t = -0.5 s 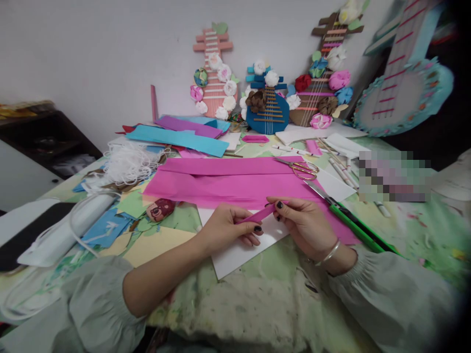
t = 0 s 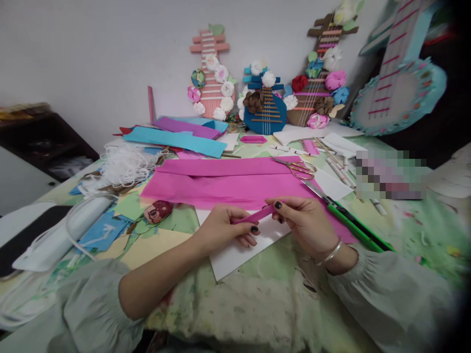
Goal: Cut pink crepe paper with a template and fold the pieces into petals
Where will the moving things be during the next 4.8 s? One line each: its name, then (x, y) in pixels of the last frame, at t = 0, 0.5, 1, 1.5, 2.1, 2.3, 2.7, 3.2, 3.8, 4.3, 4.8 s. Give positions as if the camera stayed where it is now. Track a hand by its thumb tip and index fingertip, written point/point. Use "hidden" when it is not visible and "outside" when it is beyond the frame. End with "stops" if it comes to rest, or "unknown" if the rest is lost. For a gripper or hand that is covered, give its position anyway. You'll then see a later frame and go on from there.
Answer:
small folded pink crepe paper piece: (256, 216) (246, 236) (265, 215) (265, 213) (274, 204) (276, 202) (259, 219) (251, 231) (297, 181) (319, 179) hidden
left hand: (259, 227)/(259, 228) (267, 222)/(265, 232) (264, 229)/(257, 232) (261, 228)/(251, 230) (262, 224)/(255, 224) (258, 221)/(254, 217) (255, 218)/(256, 212) (252, 211)/(249, 211) (239, 195)/(234, 199) (249, 203)/(242, 208) (247, 202)/(240, 210)
right hand: (272, 203)/(267, 200) (262, 210)/(258, 213) (275, 197)/(271, 199) (269, 204)/(272, 208) (260, 217)/(262, 220) (267, 206)/(271, 210) (257, 226)/(254, 228) (250, 239)/(256, 251) (306, 185)/(309, 197) (325, 174)/(323, 170) (294, 167)/(295, 160)

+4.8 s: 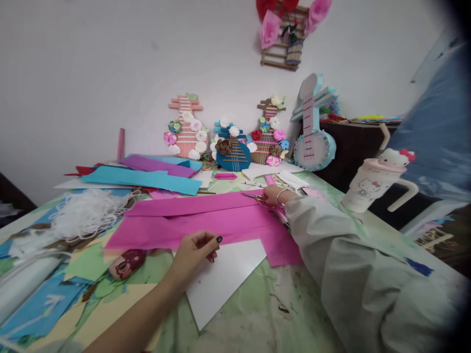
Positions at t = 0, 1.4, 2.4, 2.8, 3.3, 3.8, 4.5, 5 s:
gold-handled scissors: (259, 198) (194, 276) (188, 279) (185, 279) (185, 279) (186, 264) (200, 272) (298, 208)
left hand: (225, 237)/(218, 245) (226, 249)/(221, 267) (230, 259)/(225, 278) (230, 258)/(227, 276) (229, 257)/(225, 278) (215, 243)/(210, 261) (206, 223)/(216, 244) (226, 250)/(225, 229)
right hand: (259, 199)/(260, 194) (235, 237)/(247, 232) (235, 244)/(245, 249) (236, 248)/(242, 254) (236, 250)/(244, 258) (246, 231)/(254, 237) (206, 293)/(207, 269) (298, 206)/(304, 209)

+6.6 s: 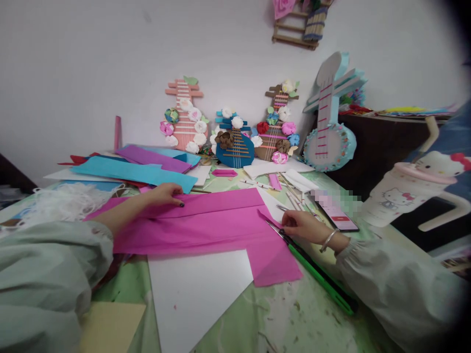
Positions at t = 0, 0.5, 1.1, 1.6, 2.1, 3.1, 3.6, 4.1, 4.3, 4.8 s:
small folded pink crepe paper piece: (273, 221) (270, 218) (234, 181) stops
large pink crepe paper sheet: (202, 224) (201, 223) (185, 226) stops
pale yellow rectangular card template: (110, 328) (110, 328) (110, 328) (108, 338) (87, 343) (271, 261) (272, 260) (271, 265) (268, 265) (189, 207)
green utility knife: (313, 269) (313, 269) (313, 269) (313, 269) (315, 288) (329, 296) stops
left hand: (183, 203)/(180, 198) (180, 202)/(179, 195) (148, 261)/(161, 245) (61, 330)/(85, 315) (96, 307)/(88, 313) (237, 236)/(244, 236) (223, 258)/(234, 249) (241, 290)/(253, 267) (232, 269)/(245, 268) (175, 203)/(177, 196)
right hand: (283, 229)/(284, 228) (283, 224)/(285, 223) (237, 180)/(239, 178) (280, 233)/(283, 224) (304, 262)/(305, 251) (284, 254)/(282, 239) (282, 254)/(282, 236) (277, 254)/(275, 242) (281, 246)/(277, 241) (290, 285)/(266, 253)

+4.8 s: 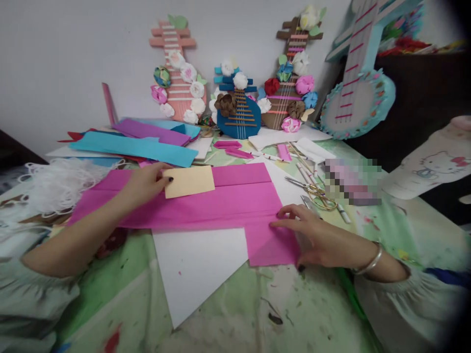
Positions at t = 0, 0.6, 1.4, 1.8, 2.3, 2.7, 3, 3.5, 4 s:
large pink crepe paper sheet: (191, 206) (183, 201) (181, 198) (181, 199) (181, 199) (180, 199) stops
left hand: (173, 176)/(175, 169) (259, 257)/(262, 256) (248, 211)/(249, 201) (244, 209)/(250, 190) (253, 220)/(263, 226) (252, 222)/(265, 225) (248, 224)/(267, 226) (247, 226)/(263, 229) (239, 224)/(251, 235)
right hand: (296, 257)/(272, 226) (286, 231)/(276, 228) (282, 217)/(280, 194) (282, 218)/(280, 192) (279, 216)/(277, 192) (280, 214)/(279, 194) (280, 226)/(268, 229) (282, 226)/(274, 228) (301, 218)/(291, 229)

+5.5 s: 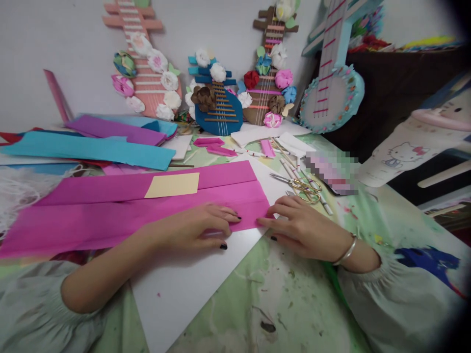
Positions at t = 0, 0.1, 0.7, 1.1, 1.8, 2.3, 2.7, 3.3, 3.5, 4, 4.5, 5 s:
large pink crepe paper sheet: (146, 208) (145, 208) (146, 208) (148, 208) (147, 208) (151, 206) stops
green utility knife: (333, 275) (333, 275) (333, 275) (328, 252) (320, 209) (320, 205) (321, 204) (319, 204) (320, 204) (314, 209) (307, 216) (304, 219)
left hand: (225, 245)/(228, 245) (225, 245)/(227, 245) (221, 241)/(226, 246) (220, 241)/(223, 245) (214, 245)/(218, 242) (242, 205)/(245, 199) (252, 209)/(250, 204) (252, 203)/(254, 201) (254, 202)/(252, 204) (258, 198)/(256, 199) (253, 198)/(256, 195) (269, 210)/(279, 200)
right hand: (277, 231)/(262, 224) (275, 231)/(265, 228) (301, 209)/(315, 223) (305, 233)/(323, 236) (319, 215)/(310, 209) (319, 212)/(312, 209) (316, 210)/(312, 207) (315, 210)/(311, 207) (316, 210)/(312, 207) (310, 215)/(303, 211) (307, 220)/(300, 216) (309, 223)/(301, 219)

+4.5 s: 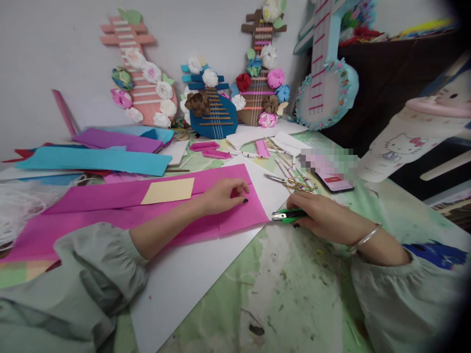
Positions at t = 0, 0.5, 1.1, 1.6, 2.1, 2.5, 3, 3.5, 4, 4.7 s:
green utility knife: (291, 216) (290, 219) (283, 215) (285, 219) (295, 223) (290, 219) (279, 218) (287, 223) (280, 217) (277, 223)
left hand: (244, 199)/(248, 196) (260, 211)/(271, 200) unknown
right hand: (300, 219)/(292, 215) (301, 222)/(292, 219) (294, 220)/(283, 215) (297, 224)/(290, 221) (305, 228)/(303, 225) (303, 222)/(295, 219) (293, 222)/(282, 218) (297, 226)/(290, 224) (292, 220)/(283, 217) (290, 226)/(280, 223)

